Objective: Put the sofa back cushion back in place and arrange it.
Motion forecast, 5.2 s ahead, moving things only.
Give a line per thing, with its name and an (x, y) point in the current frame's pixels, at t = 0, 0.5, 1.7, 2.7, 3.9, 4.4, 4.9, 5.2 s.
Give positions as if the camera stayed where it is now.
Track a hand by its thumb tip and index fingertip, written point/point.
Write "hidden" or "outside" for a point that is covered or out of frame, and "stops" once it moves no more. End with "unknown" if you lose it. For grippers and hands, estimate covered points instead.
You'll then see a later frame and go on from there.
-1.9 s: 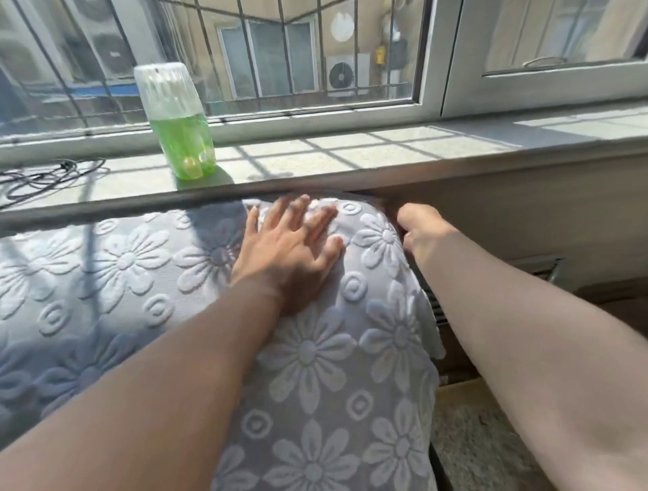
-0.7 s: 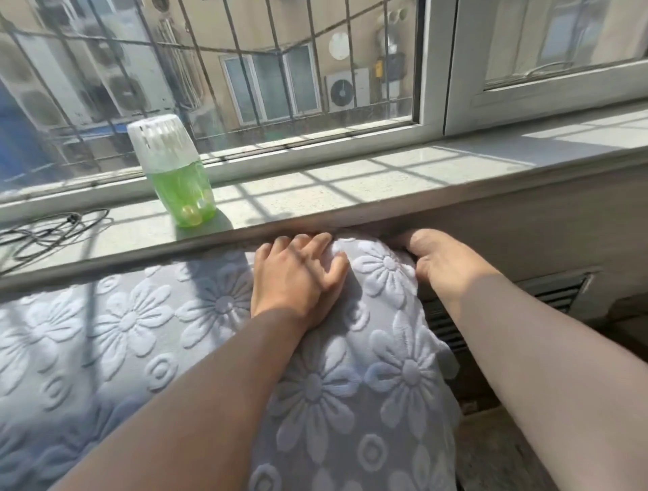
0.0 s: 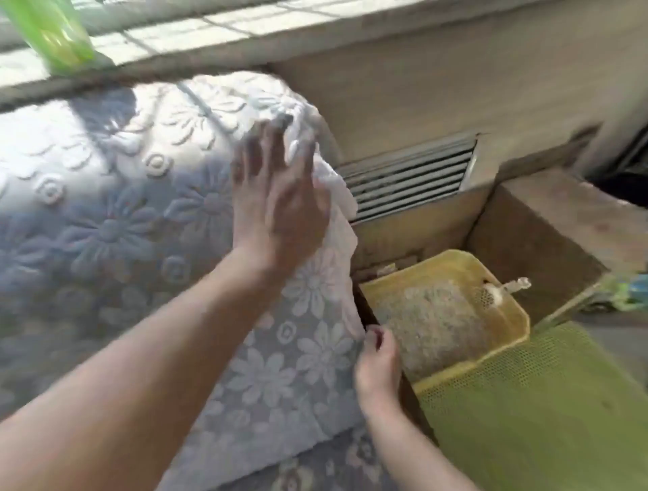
small white floral lace sofa cover: (162, 263) (200, 304) (218, 377) stops
left hand: (304, 183)/(304, 140) (269, 481)/(268, 458) outside outside outside outside outside outside
right hand: (374, 327)/(365, 327) (372, 392)/(366, 397) outside outside outside outside outside outside

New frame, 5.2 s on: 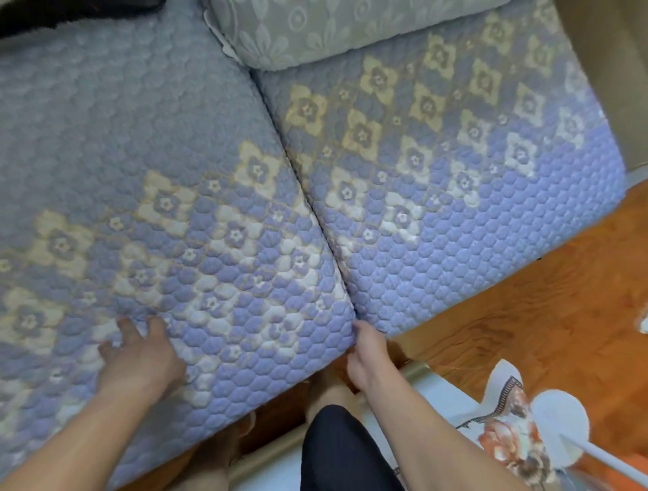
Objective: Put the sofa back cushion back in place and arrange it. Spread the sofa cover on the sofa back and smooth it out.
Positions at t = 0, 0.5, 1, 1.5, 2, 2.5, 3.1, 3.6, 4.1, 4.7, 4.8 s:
left hand: (172, 354)/(146, 317) (37, 384)/(52, 339) outside outside outside outside outside (105, 315)/(84, 272) outside unknown
right hand: (345, 330)/(340, 321) (120, 283)/(135, 244) outside outside outside outside outside (167, 209)/(193, 178) (138, 389)/(168, 373) unknown

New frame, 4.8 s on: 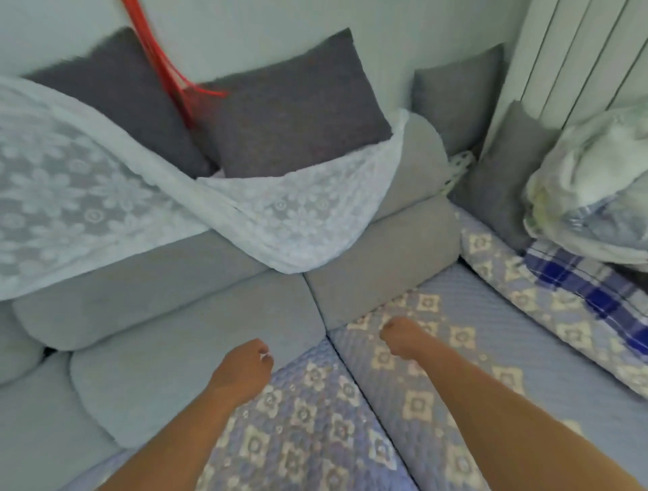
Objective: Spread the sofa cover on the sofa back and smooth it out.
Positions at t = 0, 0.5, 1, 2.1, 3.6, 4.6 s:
large white floral lace sofa cover: (162, 202) (162, 202) (257, 228) (346, 245) (397, 170) (414, 182)
left hand: (266, 354)/(267, 350) (241, 266)/(252, 238) (284, 282)/(279, 284) (377, 279)/(372, 269) (374, 166)/(368, 157) (429, 136)/(433, 135)
right hand: (390, 333)/(386, 336) (343, 274)/(344, 276) (343, 272)/(331, 296) (477, 267)/(491, 267) (414, 127)/(424, 131) (442, 171)/(448, 178)

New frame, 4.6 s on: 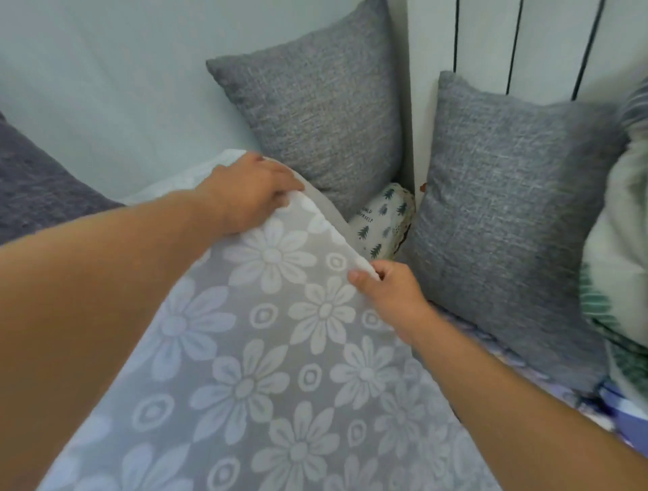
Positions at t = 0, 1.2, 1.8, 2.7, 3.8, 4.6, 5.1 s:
large white floral lace sofa cover: (263, 364) (304, 394) outside (264, 462) outside outside outside
left hand: (289, 198)/(302, 189) (338, 226)/(349, 228) outside outside outside outside unknown
right hand: (351, 268)/(369, 284) (392, 345)/(400, 343) outside (409, 456)/(408, 417) outside outside outside

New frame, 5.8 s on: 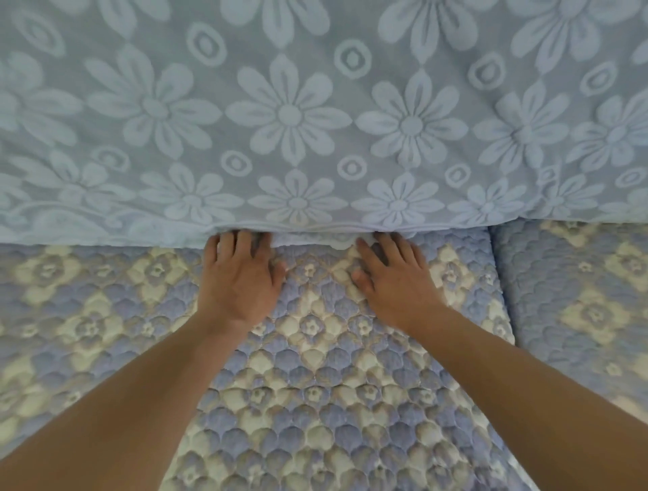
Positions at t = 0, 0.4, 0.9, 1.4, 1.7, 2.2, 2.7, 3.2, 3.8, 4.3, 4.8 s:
large white floral lace sofa cover: (314, 121) (322, 128) (321, 126) (406, 164) stops
purple quilted seat cover: (263, 375) (263, 375) (263, 375) (263, 375) (263, 375) (263, 375) (371, 406) (365, 408) (375, 401) (390, 383) (384, 384)
left hand: (277, 263)/(257, 236) (283, 227)/(261, 205) (278, 206)/(254, 184) (322, 391)/(313, 342) (322, 389)/(313, 341) (407, 425)/(398, 371) (523, 469)/(511, 418) (533, 485)/(539, 434) (529, 338)/(508, 313) (529, 358)/(487, 326) (516, 369)/(504, 341)
right hand: (358, 268)/(362, 238) (344, 213)/(356, 194) (362, 224)/(370, 216) (522, 358)/(522, 363) (508, 301)/(506, 299) outside/(538, 489) outside outside outside (531, 484)/outside (527, 471)/(496, 480)

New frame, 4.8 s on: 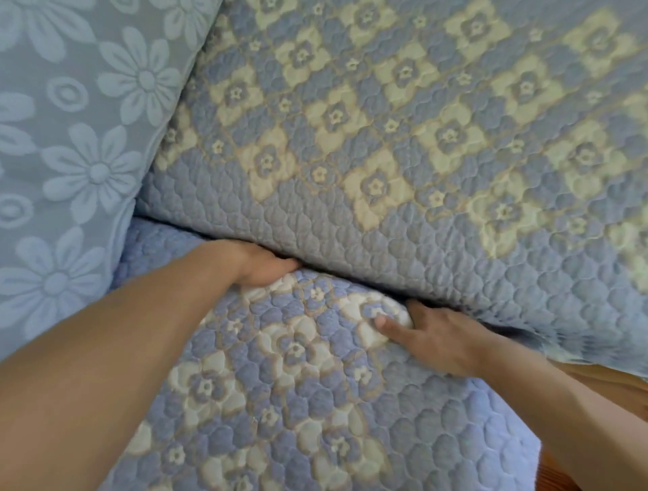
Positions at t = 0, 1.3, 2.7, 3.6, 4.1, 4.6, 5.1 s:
purple quilted seat cover: (294, 385) (282, 376) (268, 386) (280, 419) stops
left hand: (304, 257)/(291, 240) (528, 323)/(490, 348) (510, 375)/(474, 331) outside outside outside outside
right hand: (376, 316)/(398, 321) (529, 336)/(490, 338) (536, 402)/(538, 370) (266, 395)/(250, 345) outside outside outside

